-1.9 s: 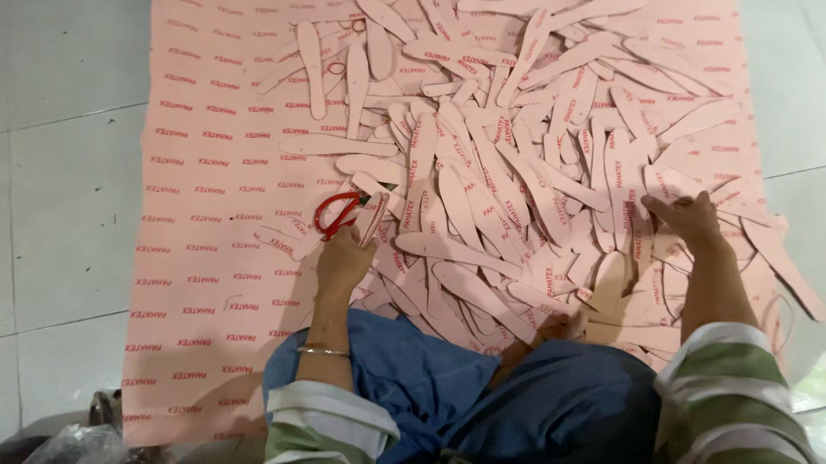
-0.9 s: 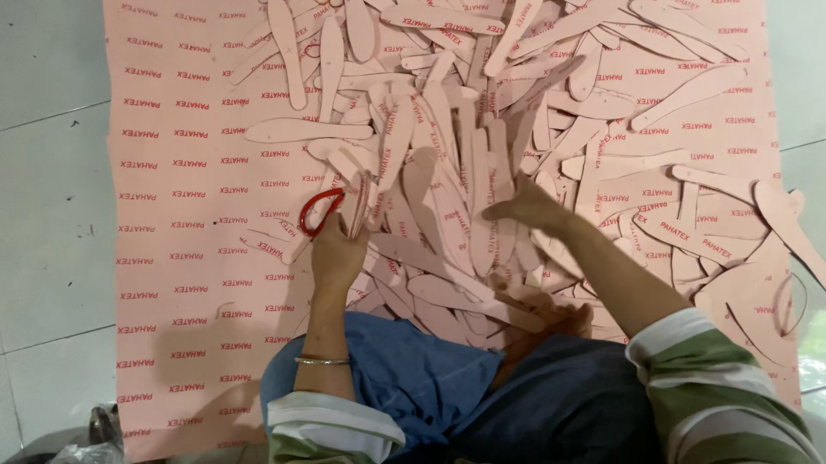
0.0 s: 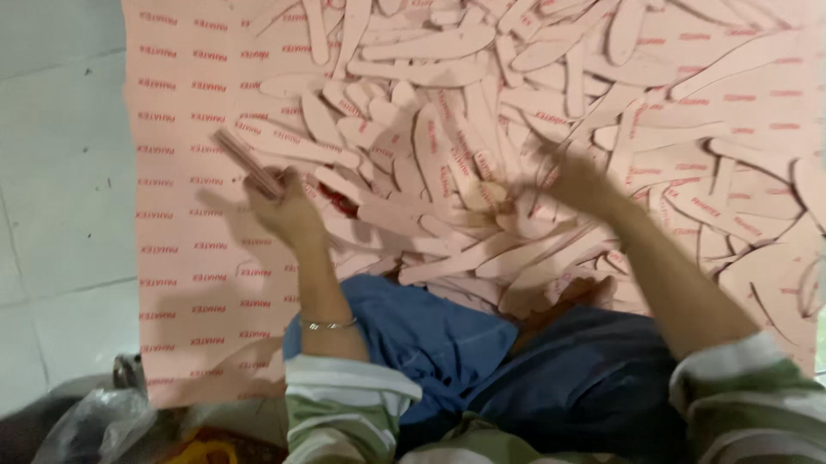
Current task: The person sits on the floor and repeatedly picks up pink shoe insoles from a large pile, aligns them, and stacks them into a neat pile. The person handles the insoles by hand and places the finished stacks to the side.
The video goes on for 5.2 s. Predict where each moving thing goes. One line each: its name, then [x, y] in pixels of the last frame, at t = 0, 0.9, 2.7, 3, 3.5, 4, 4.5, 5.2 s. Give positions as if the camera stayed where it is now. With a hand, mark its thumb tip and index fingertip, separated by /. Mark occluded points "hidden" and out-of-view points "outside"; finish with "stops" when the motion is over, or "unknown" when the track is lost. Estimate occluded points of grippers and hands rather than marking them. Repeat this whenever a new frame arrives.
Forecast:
stack of pink insoles: [258, 171] [320, 163] [669, 436] [533, 379] [519, 335] [517, 353] [518, 373] [490, 362]
pink insole: hidden hidden [512, 150] [672, 270] [572, 345] [573, 339] [551, 346] [520, 320]
left hand: [287, 166]/[274, 171] [344, 163]/[331, 162] outside [572, 372]/[579, 362] [557, 337]/[554, 327] [557, 356]/[557, 341] [519, 346]/[568, 338] [482, 331]/[535, 311]
right hand: [518, 187]/[539, 148] [559, 122]/[611, 49] [541, 159]/[545, 133] [697, 294]/[742, 278] [626, 402]/[615, 383] [596, 404]/[603, 360] [552, 431]/[572, 398] [571, 416]/[587, 366]

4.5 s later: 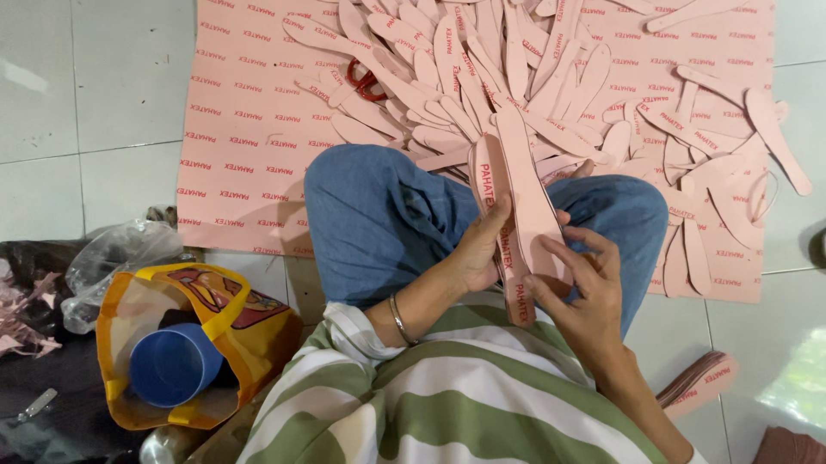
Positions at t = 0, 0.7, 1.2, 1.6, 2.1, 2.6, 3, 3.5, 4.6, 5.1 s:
stack of pink insoles: [502, 229] [480, 215] [456, 208] [416, 196] [377, 173] [383, 170] [385, 169] [385, 167] [385, 165] [385, 158]
pink insole: [532, 200] [507, 184] [593, 252] [685, 120] hidden hidden hidden hidden hidden hidden
pile of loose pink insoles: [490, 75] [490, 75] [490, 75] [490, 75] [490, 75] [481, 67] [479, 67] [480, 69] [475, 59] [475, 59]
left hand: [505, 195]/[546, 202] [476, 174]/[521, 176] [470, 183]/[488, 197] [414, 164]/[439, 185] [348, 136]/[390, 148] [357, 135]/[410, 145] [356, 135]/[412, 141] [358, 133]/[414, 141] [358, 132]/[414, 138] [353, 133]/[405, 126]
right hand: [528, 280]/[546, 243] [545, 277]/[561, 235] [699, 259]/[679, 234] [758, 183]/[760, 146] [519, 148]/[524, 113] [508, 127]/[509, 112] [498, 138]/[488, 104] [446, 166]/[443, 131] [474, 164]/[484, 137] [432, 138]/[451, 112]

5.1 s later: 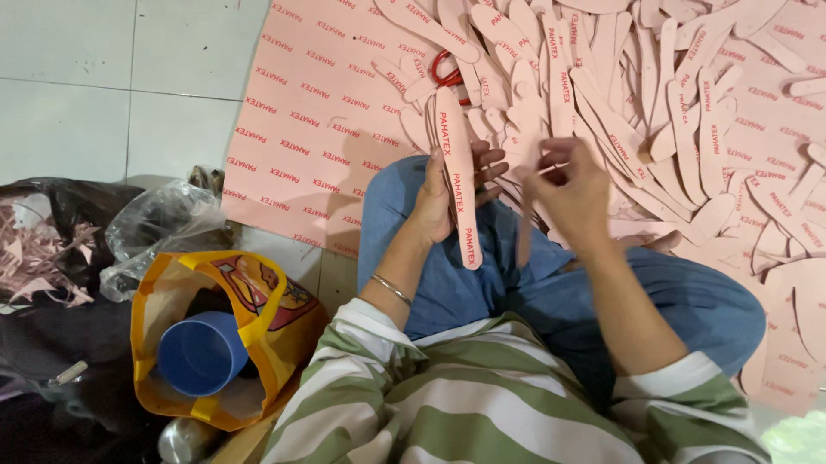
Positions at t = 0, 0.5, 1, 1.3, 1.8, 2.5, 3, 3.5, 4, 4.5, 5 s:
stack of pink insoles: [458, 178] [463, 183] [455, 182] [456, 181] [458, 182] [527, 233] [541, 236] [498, 206] [498, 208] [490, 208] [503, 228]
pink insole: [527, 174] [469, 179] [458, 182] [459, 181] [462, 182] hidden hidden hidden hidden hidden hidden
pink insole: hidden hidden hidden hidden [683, 130] [584, 300] [602, 280] [678, 263] [714, 265] [715, 262] [710, 257]
pink insole: hidden hidden hidden hidden [656, 151] [569, 235] [588, 221] [556, 204] [555, 197] [548, 191] [559, 203]
left hand: [433, 146]/[487, 145] [446, 151]/[488, 156] [428, 141]/[478, 153] [431, 140]/[479, 153] [440, 140]/[480, 152] [571, 229]/[559, 226] [585, 242]/[576, 237] [533, 194]/[529, 193] [536, 192]/[527, 188] [525, 187]/[519, 185] [528, 199]/[527, 200]
right hand: [519, 172]/[546, 147] [455, 178]/[485, 160] [517, 155]/[523, 127] [529, 150]/[535, 113] [728, 141]/[793, 119] [591, 350]/[585, 361] [585, 316]/[614, 289] [677, 302]/[695, 289] [695, 315]/[728, 293] [688, 310]/[725, 283] [650, 285]/[669, 253]

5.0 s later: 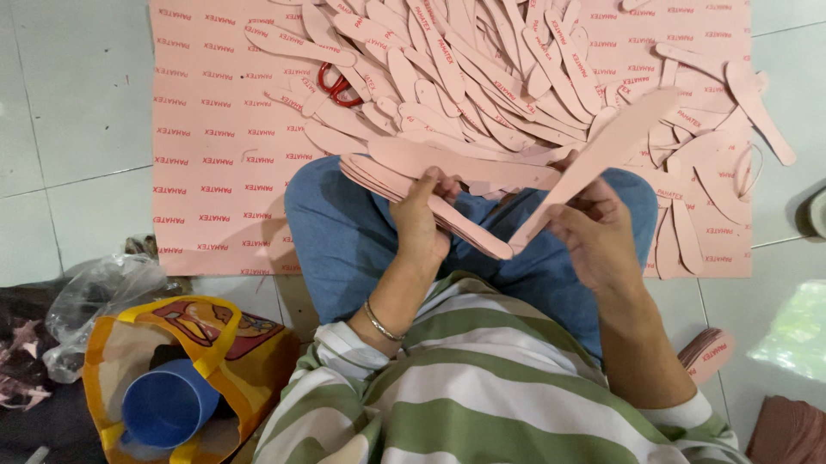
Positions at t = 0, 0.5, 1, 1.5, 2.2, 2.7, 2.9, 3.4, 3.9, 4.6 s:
stack of pink insoles: [423, 204] [436, 200] [478, 226] [469, 220] [441, 200] [462, 222] [468, 219] [469, 215] [476, 213] [512, 235]
pink insole: [594, 165] [734, 52] [584, 73] [596, 164] [514, 206] [507, 206] [501, 209] [500, 204] [548, 132] [521, 128]
pink insole: [462, 165] [585, 220] [490, 225] [476, 219] [446, 200] [470, 221] [482, 219] [485, 217] [490, 211] hidden
left hand: [434, 170]/[435, 172] [416, 154]/[470, 162] [499, 202]/[519, 211] [497, 207]/[501, 200] [474, 198]/[467, 183] [465, 188]/[490, 190] [474, 193]/[487, 190] [481, 198]/[486, 188] [479, 194]/[483, 185] [525, 237]/[541, 206]
right hand: [558, 207]/[562, 174] [681, 149]/[679, 113] [571, 141]/[560, 125] [570, 177]/[575, 167] [530, 237]/[539, 190] [502, 236]/[517, 195] [495, 236]/[513, 198] [494, 229]/[514, 194] [504, 195]/[533, 150] [538, 266]/[529, 236]

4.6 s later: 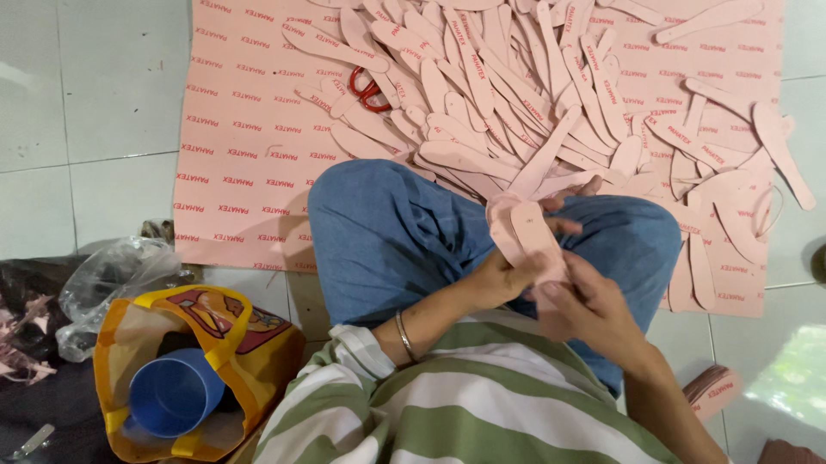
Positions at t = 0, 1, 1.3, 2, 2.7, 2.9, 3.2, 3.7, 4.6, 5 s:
stack of pink insoles: [532, 255] [501, 232] [532, 254] [495, 222] [515, 248] [530, 228] [525, 238] [519, 243] [485, 222] [498, 227]
left hand: [548, 260]/[564, 230] [522, 204]/[534, 208] [557, 276]/[575, 239] [521, 215]/[518, 204] [516, 200]/[523, 190] [556, 252]/[572, 223] [541, 245]/[555, 236] [539, 257]/[548, 249] [523, 225]/[518, 226] [514, 220]/[532, 227]
right hand: [554, 288]/[547, 258] [524, 304]/[524, 292] [607, 283]/[638, 229] [505, 299]/[554, 221] [518, 306]/[536, 281] [524, 288]/[556, 253] [550, 270]/[576, 241] [581, 225]/[587, 214] [619, 230]/[621, 206] [582, 218]/[568, 207]

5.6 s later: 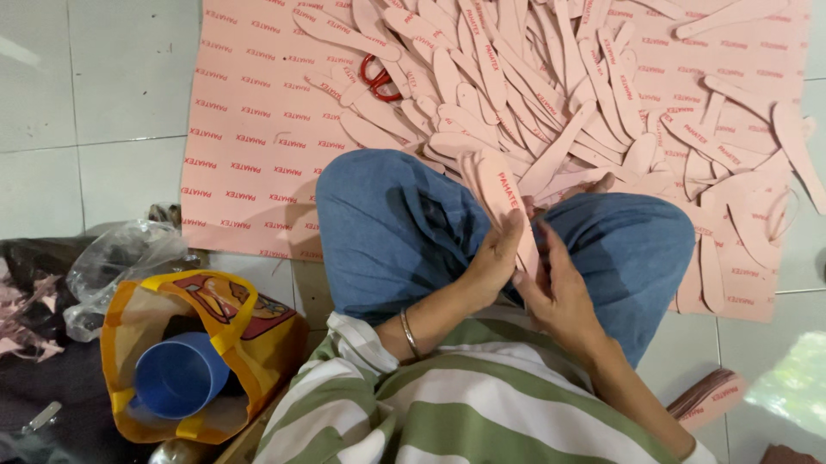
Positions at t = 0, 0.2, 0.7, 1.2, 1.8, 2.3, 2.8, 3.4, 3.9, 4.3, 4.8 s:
stack of pink insoles: [508, 219] [513, 223] [513, 237] [558, 254] [529, 213] [554, 216] [562, 246] [558, 258] [553, 257] [536, 246] [539, 254]
left hand: [525, 218]/[544, 213] [532, 226]/[545, 212] [545, 222]/[529, 211] [593, 276]/[597, 248] [569, 213]/[550, 208] [556, 229]/[581, 217] [562, 264]/[569, 254] [556, 264]/[564, 262] [538, 257]/[552, 256] [539, 249]/[555, 249] [547, 261]/[556, 257]
right hand: [521, 274]/[540, 230] [521, 281]/[523, 267] [512, 305]/[523, 277] [641, 233]/[667, 164] [563, 251]/[552, 236] [579, 252]/[566, 265] [583, 254]/[577, 241] [594, 269]/[587, 249] [586, 260]/[584, 249] [639, 257]/[638, 245] [584, 263]/[587, 246]

